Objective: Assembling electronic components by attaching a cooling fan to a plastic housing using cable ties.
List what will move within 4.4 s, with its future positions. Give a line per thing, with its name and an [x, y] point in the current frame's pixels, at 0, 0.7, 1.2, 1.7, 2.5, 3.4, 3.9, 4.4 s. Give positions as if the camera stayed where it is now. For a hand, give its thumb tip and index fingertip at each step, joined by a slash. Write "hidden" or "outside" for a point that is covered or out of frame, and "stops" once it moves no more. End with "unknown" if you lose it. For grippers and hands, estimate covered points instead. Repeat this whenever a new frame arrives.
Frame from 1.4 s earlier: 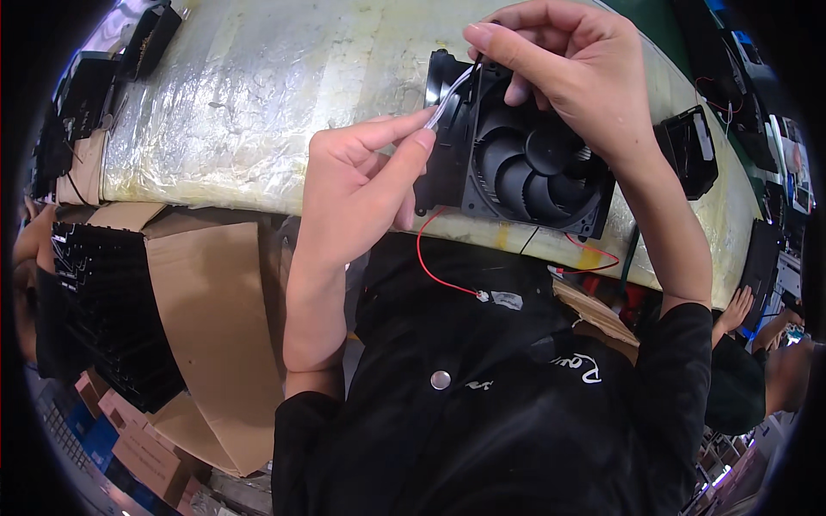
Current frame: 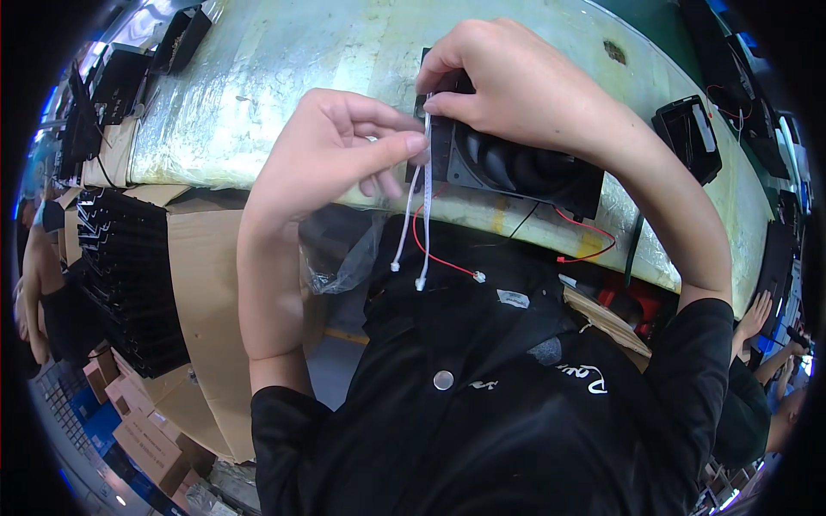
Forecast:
white fan cables with connectors: [426, 161] [430, 153] [430, 151] [431, 151] [433, 158] [444, 160] [431, 162] [446, 168]
black cable tie: hidden [430, 103] [429, 103] [429, 106] [440, 119] [445, 103] [418, 104] [441, 112]
left hand: [412, 142]/[417, 129] [433, 134]/[404, 79] [428, 134]/[408, 80] [432, 134]/[425, 86] [438, 132]/[444, 124] [437, 124]/[445, 108] [428, 126]/[433, 107] [433, 132]/[438, 115]
right hand: [443, 89]/[441, 80] [447, 99]/[428, 79] [443, 97]/[426, 77] [439, 96]/[427, 72] [454, 109]/[462, 100] [470, 100]/[470, 96] [423, 238]/[419, 244] [485, 253]/[486, 238]

